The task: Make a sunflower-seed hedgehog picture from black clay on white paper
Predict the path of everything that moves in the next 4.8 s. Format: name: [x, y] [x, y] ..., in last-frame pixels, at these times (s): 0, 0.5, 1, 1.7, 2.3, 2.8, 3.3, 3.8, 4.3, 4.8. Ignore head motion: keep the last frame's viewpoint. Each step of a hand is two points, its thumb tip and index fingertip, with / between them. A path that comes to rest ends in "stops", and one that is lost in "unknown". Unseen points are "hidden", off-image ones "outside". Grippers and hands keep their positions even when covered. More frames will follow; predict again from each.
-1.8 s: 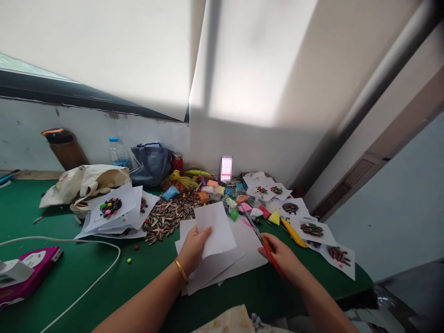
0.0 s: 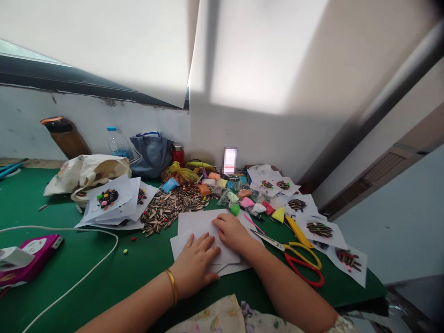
small white paper sheet: [217, 242] [208, 236] stops
black pen: hidden [246, 207] [244, 209] [228, 218] [222, 233] [223, 233] [225, 230] stops
left hand: [217, 273]/[221, 249] [218, 266]/[221, 247] [216, 258]/[216, 232] [207, 247]/[208, 225] [204, 248]/[208, 227] stops
right hand: [221, 229]/[214, 222] [251, 212]/[249, 210] [245, 205]/[244, 191] [221, 215]/[222, 215] [210, 233]/[208, 233] [211, 233]/[209, 233] [212, 231]/[211, 231] stops

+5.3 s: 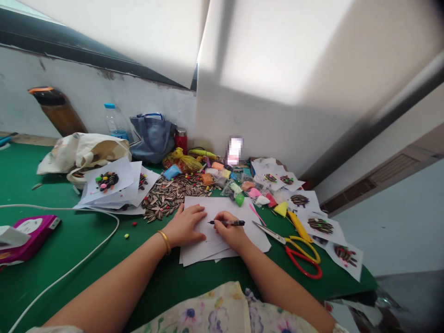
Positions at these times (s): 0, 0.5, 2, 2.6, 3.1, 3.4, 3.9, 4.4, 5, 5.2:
right hand: [216, 221]/[214, 221] [212, 230]/[207, 230] [212, 230]/[208, 230] [215, 226]/[210, 226] [212, 230]/[208, 231] [212, 231]/[207, 231] [214, 229]/[210, 231] [219, 226]/[215, 227] [216, 225]/[211, 225] [216, 225]/[211, 225]

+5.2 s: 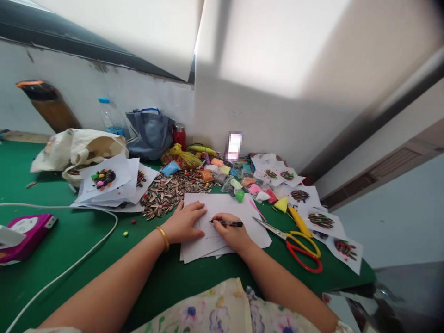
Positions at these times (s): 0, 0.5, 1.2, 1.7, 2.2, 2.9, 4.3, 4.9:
black pen: [227, 223] [229, 222] [229, 222] [232, 221] [226, 223] [229, 219] [243, 218] [233, 225]
right hand: [216, 221]/[211, 221] [218, 220]/[214, 220] [219, 222]/[215, 225] [220, 219]/[216, 218] [217, 221]/[210, 221] [221, 216]/[216, 214] [235, 216]/[232, 217] [222, 225]/[220, 226]

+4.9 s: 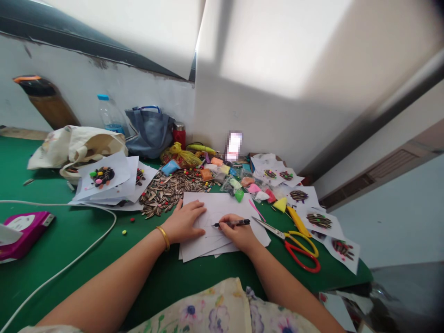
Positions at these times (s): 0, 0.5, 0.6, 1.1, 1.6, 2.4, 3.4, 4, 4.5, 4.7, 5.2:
black pen: [232, 224] [238, 221] [240, 220] [245, 216] [242, 219] [230, 224] [232, 222] [226, 226] [226, 226] [227, 225] [245, 225]
right hand: [222, 224]/[219, 225] [228, 221]/[226, 224] [231, 220]/[229, 223] [237, 216]/[235, 220] [232, 218]/[230, 222] [220, 223]/[217, 224] [222, 220]/[219, 219] [216, 227]/[213, 227] [217, 226]/[213, 227] [217, 225]/[214, 225] [233, 221]/[232, 223]

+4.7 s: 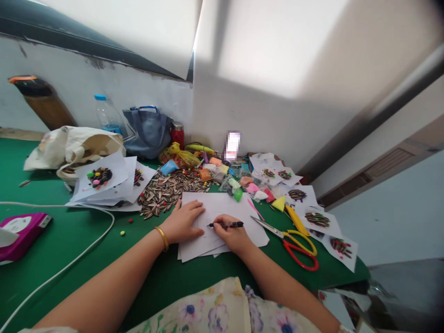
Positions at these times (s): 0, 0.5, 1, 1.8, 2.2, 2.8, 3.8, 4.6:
black pen: [226, 225] [244, 225] [235, 227] [235, 227] [235, 227] [236, 227] [242, 224] [242, 224]
right hand: [216, 225]/[213, 225] [232, 221]/[230, 223] [225, 226]/[222, 227] [225, 227]/[221, 228] [225, 226]/[222, 228] [226, 225]/[224, 227] [232, 222]/[230, 225] [233, 223]/[230, 226]

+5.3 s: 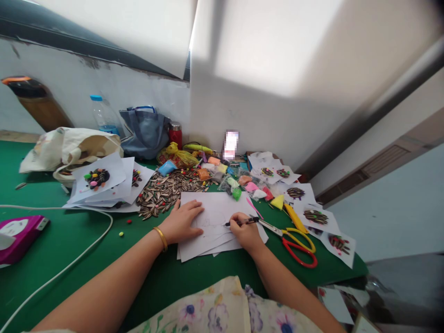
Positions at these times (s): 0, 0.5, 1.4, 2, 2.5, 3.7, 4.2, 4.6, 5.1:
black pen: [242, 222] [243, 222] [244, 211] [236, 211] [234, 213] [226, 217] stops
right hand: [233, 221]/[230, 224] [233, 220]/[231, 224] [235, 206]/[234, 206] [226, 208]/[223, 206] [224, 210]/[222, 206] [217, 216]/[213, 214] stops

